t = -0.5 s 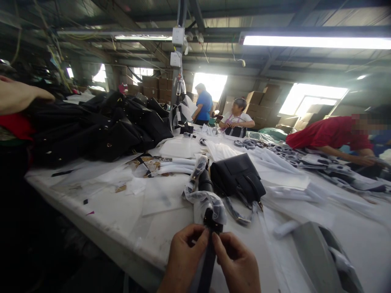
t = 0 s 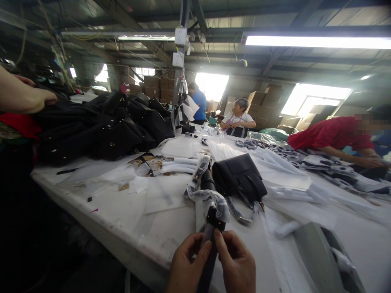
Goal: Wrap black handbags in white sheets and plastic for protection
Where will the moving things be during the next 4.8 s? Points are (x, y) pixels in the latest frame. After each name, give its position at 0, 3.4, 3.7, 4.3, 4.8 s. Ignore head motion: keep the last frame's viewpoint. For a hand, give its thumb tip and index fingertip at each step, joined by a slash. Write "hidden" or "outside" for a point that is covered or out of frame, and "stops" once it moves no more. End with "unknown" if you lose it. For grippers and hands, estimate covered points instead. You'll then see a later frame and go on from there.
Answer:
left hand: (209, 240)/(210, 239) (214, 256)/(208, 244) (213, 254)/(210, 245) (210, 251)/(211, 260) (212, 254)/(210, 272)
right hand: (215, 233)/(217, 248) (245, 276)/(241, 286) (209, 237)/(214, 257) (214, 247)/(210, 247) (206, 244)/(205, 248)

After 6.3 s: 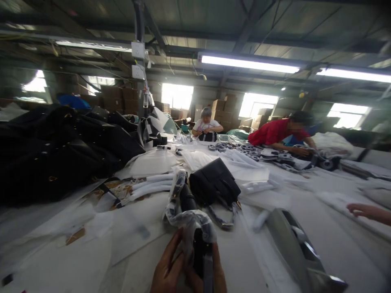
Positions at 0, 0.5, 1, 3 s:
black handbag wrapped in white sheet: (190, 224) (210, 220) (325, 241) (363, 232)
right hand: (187, 263)/(206, 230) (238, 234)/(237, 227) outside unknown

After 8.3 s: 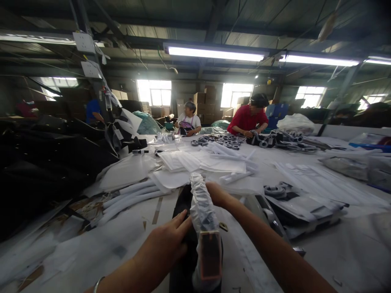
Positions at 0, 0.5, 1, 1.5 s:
black handbag with gold clasp: (195, 240) (174, 245) (166, 263) (175, 266)
right hand: (197, 193)/(197, 189) (220, 223)/(218, 230) (216, 239)/(215, 246) (222, 244)/(224, 249)

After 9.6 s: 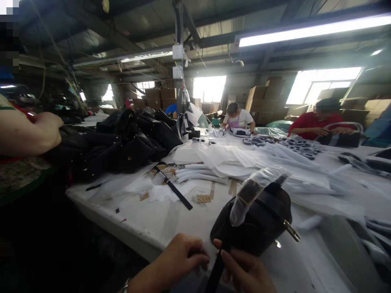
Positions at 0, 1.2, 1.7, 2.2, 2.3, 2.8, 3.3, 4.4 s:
small clear plastic sleeve: hidden hidden outside (207, 256) (210, 248) (207, 247) (201, 265) (211, 269)
left hand: (206, 261)/(209, 268) outside/(193, 287) outside (205, 238)/(206, 254) (207, 237)/(211, 244) (204, 233)/(204, 241) (198, 268)/(190, 268) (217, 246)/(219, 256)
right hand: (221, 252)/(218, 265) (224, 254)/(217, 252) (224, 255)/(217, 254) (219, 256)/(215, 270) (219, 255)/(221, 278) (221, 254)/(220, 274) (223, 253)/(216, 258) (228, 254)/(225, 253)

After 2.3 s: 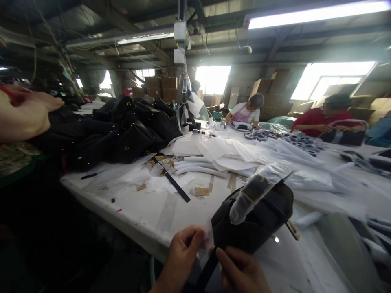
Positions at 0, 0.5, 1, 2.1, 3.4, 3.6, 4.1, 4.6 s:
black handbag with gold clasp: (254, 216) (253, 216) (252, 214) (251, 215) (251, 210) (251, 210) (249, 210) (248, 210)
small clear plastic sleeve: (207, 242) (204, 240) (197, 257) (207, 262) (217, 233) (216, 232) (219, 229) (222, 229)
left hand: (204, 231)/(208, 237) (202, 226)/(201, 234) (194, 260)/(186, 260) (214, 240)/(216, 249) (220, 229)/(219, 229) (217, 223)/(220, 229) (221, 228)/(218, 230) (219, 238)/(224, 236)
right hand: (216, 249)/(217, 271) (218, 248)/(216, 267) (221, 248)/(213, 251) (225, 248)/(221, 246) (224, 226)/(224, 247) (223, 228)/(223, 247) (224, 228)/(225, 249) (224, 229)/(225, 254)

